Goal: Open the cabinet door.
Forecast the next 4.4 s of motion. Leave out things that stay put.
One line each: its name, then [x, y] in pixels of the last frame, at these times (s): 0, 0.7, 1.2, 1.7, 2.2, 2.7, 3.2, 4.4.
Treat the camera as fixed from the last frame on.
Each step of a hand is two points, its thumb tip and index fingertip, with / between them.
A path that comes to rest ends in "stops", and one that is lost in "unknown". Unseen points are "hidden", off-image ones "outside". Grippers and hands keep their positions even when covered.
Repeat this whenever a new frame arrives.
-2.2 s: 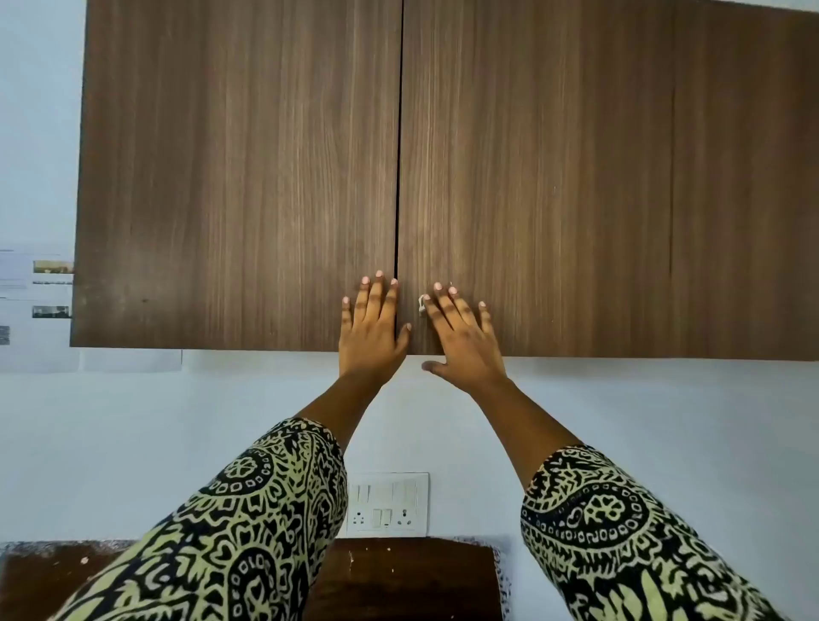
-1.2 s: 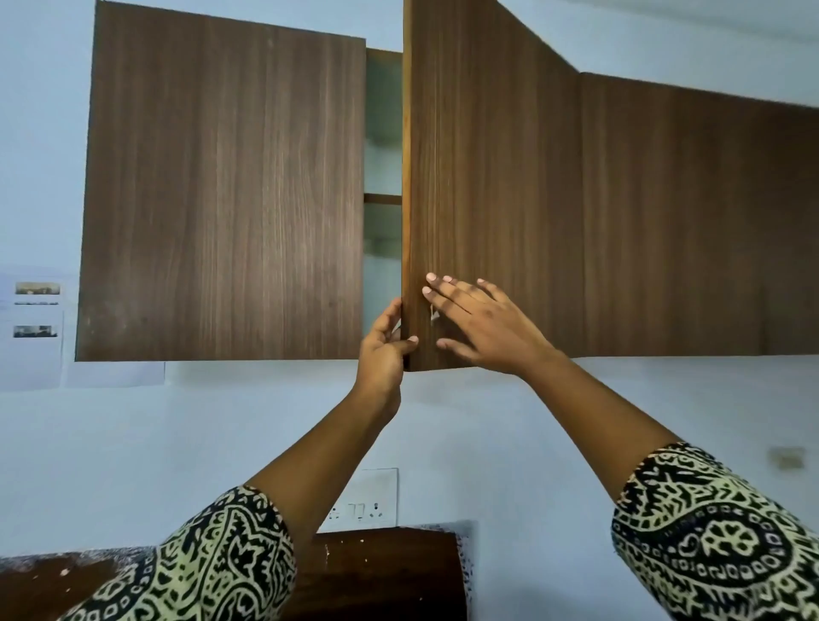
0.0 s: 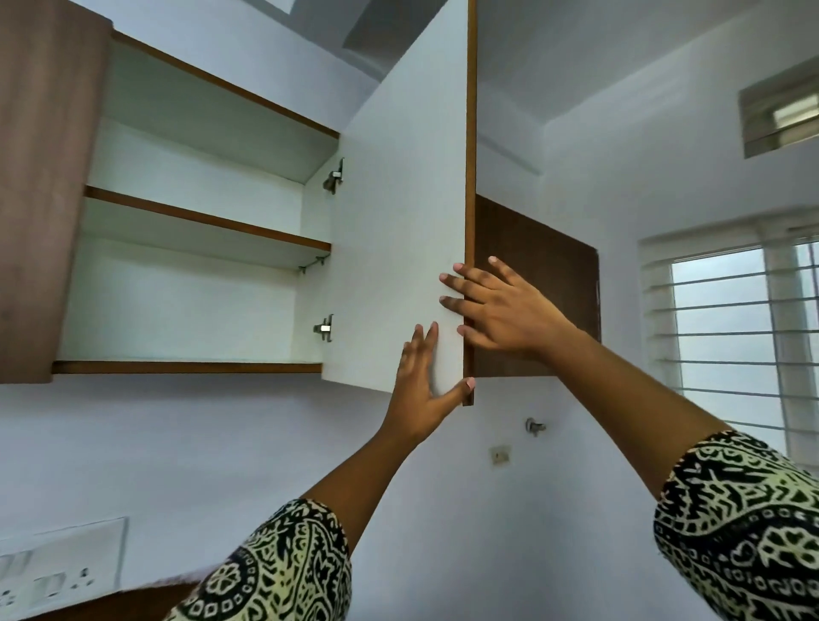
wooden cabinet door with white inner face: [399, 218] [413, 231] [366, 263] stops
wooden cabinet door with white inner face: [41, 192] [41, 192] [41, 192] outside outside outside hidden outside
left hand: [475, 376]/[431, 321] [464, 393]/[446, 336] [157, 346]/[170, 335] [49, 301]/[58, 300] outside/[1, 281] outside unknown
right hand: [456, 325]/[449, 302] [445, 326]/[444, 298] [168, 377]/[173, 368] [75, 329]/[54, 330] outside unknown

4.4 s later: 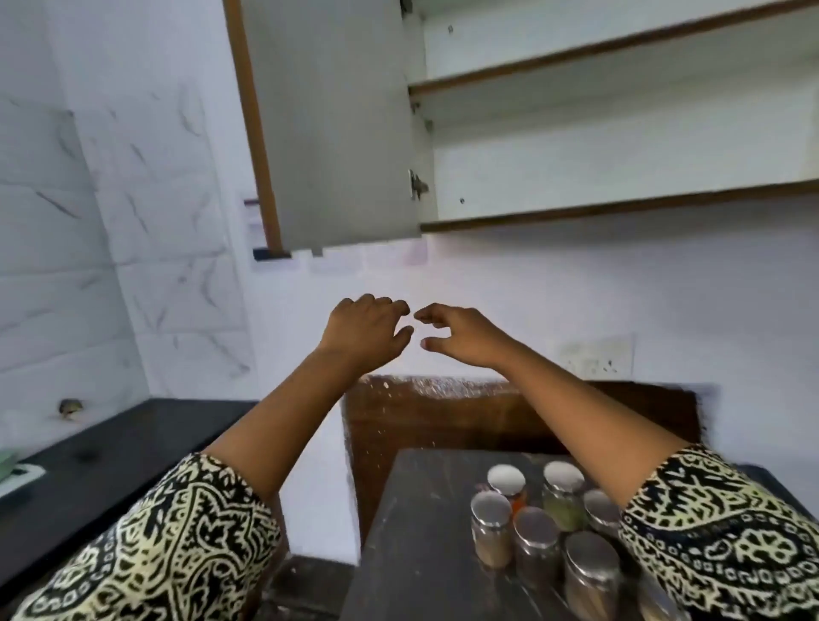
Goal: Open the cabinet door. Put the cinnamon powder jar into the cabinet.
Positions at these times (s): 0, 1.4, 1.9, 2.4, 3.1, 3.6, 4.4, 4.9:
glass cinnamon jar with steel lid: [491, 530] [504, 382] [553, 273] [580, 244] [590, 230] [580, 226] [475, 186] [458, 194]
left hand: [413, 322]/[407, 301] [500, 400]/[493, 365] [535, 266]/[530, 256] [569, 265]/[561, 248] [571, 256]/[549, 228] [573, 249]/[543, 219] [473, 202]/[452, 191] [453, 207]/[451, 205]
right hand: [421, 345]/[416, 318] [500, 399]/[500, 364] [538, 297]/[557, 251] [567, 264]/[584, 225] [587, 270]/[594, 223] [573, 256]/[579, 220] [474, 208]/[484, 189] [473, 208]/[473, 205]

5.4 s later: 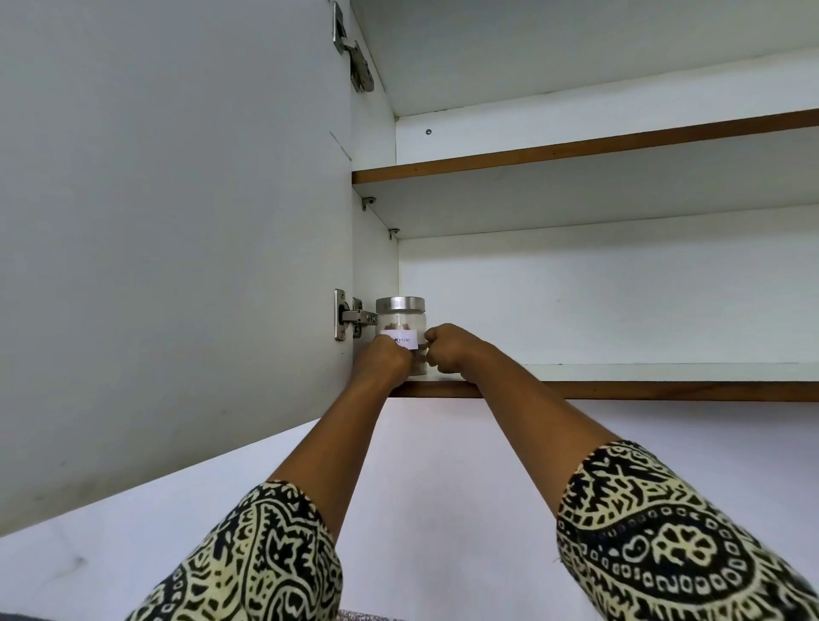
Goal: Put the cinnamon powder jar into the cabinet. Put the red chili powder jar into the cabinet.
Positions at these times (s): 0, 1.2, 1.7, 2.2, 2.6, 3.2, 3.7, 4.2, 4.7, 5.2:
left hand: [408, 357]/[407, 353] outside outside outside outside/[681, 571] outside outside outside outside outside/[757, 481]
right hand: [431, 361]/[424, 355] outside outside outside outside/[792, 573] outside outside outside outside outside

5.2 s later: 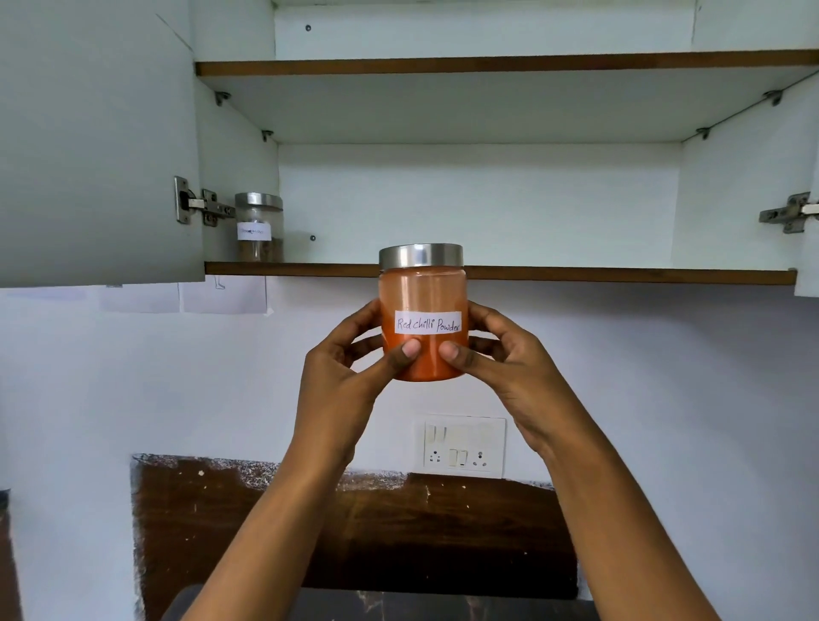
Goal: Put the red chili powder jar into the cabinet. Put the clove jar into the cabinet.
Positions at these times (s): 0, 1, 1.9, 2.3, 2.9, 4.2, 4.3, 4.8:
glass red chili powder jar with steel lid: [424, 312] [305, 224] stops
glass clove jar with steel lid: outside outside outside outside outside [281, 451] [279, 431] [294, 379]
left hand: [417, 345]/[385, 293] [295, 239]/[280, 226] [280, 243]/[294, 246] [280, 296]/[290, 279] outside [266, 405]/[280, 389] [264, 377]/[279, 365] [269, 380]/[297, 364]
right hand: [441, 338]/[454, 294] [325, 242]/[339, 228] [325, 248]/[324, 239] [314, 306]/[310, 278] outside [289, 472]/[312, 424] [277, 457]/[310, 407] [277, 428]/[337, 352]

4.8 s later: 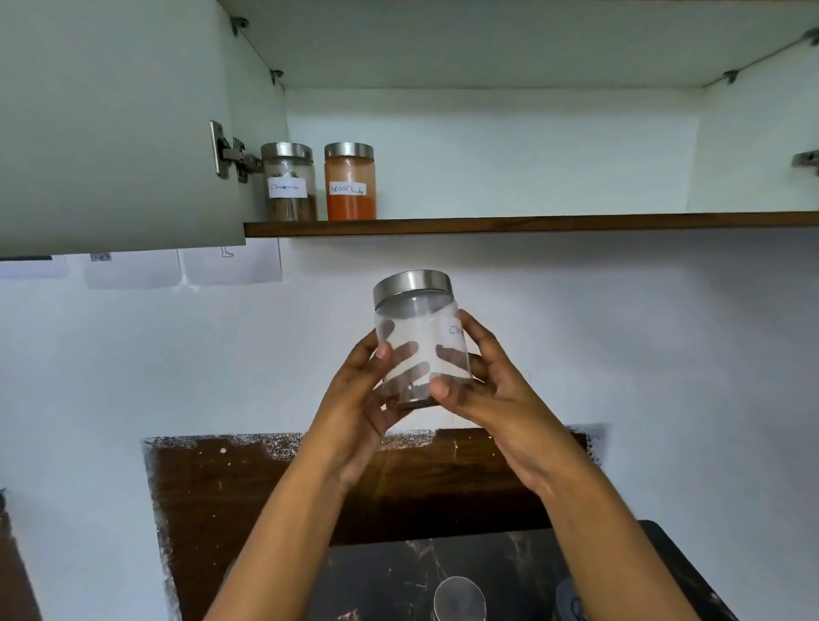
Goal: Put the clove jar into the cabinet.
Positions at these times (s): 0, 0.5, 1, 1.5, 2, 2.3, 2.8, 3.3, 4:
glass clove jar with steel lid: [421, 338] [443, 328] [463, 301] [462, 255] [437, 151] [421, 163] [412, 176] stops
left hand: [392, 341]/[397, 325] [434, 355]/[420, 319] [455, 337]/[426, 288] [457, 286]/[421, 239] [439, 174]/[410, 149] [421, 179]/[398, 164] [398, 201]/[403, 198] [386, 192]/[396, 198] [412, 199]/[425, 198]
right hand: [432, 387]/[451, 307] [418, 391]/[477, 295] [472, 349]/[498, 276] [473, 297]/[495, 236] [440, 184]/[461, 149] [440, 190]/[443, 171] [451, 191]/[442, 181] [445, 196]/[431, 185] [454, 230]/[441, 200]

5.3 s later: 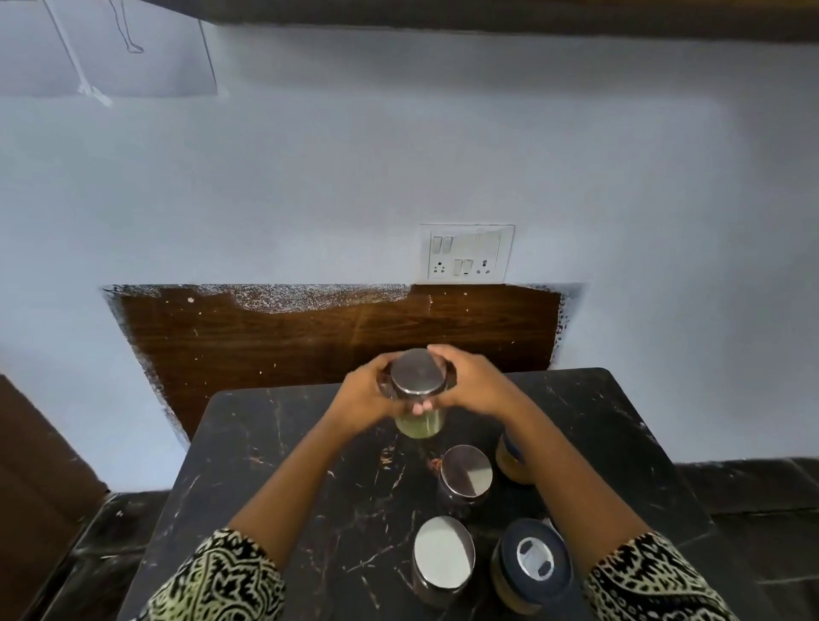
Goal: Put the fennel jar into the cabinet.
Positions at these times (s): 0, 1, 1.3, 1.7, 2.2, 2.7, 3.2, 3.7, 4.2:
glass fennel jar with steel lid: [418, 393] [566, 136] [597, 130] [589, 141] [669, 47] outside outside outside outside
left hand: [423, 413]/[407, 356] [611, 181]/[525, 64] [624, 192]/[561, 83] [564, 150]/[545, 94] [664, 123]/[604, 88] [693, 29]/outside outside outside outside
right hand: [423, 406]/[426, 347] [599, 133]/[606, 65] [673, 105]/[633, 68] [598, 148]/[601, 94] [777, 23]/outside [751, 74]/outside outside outside outside

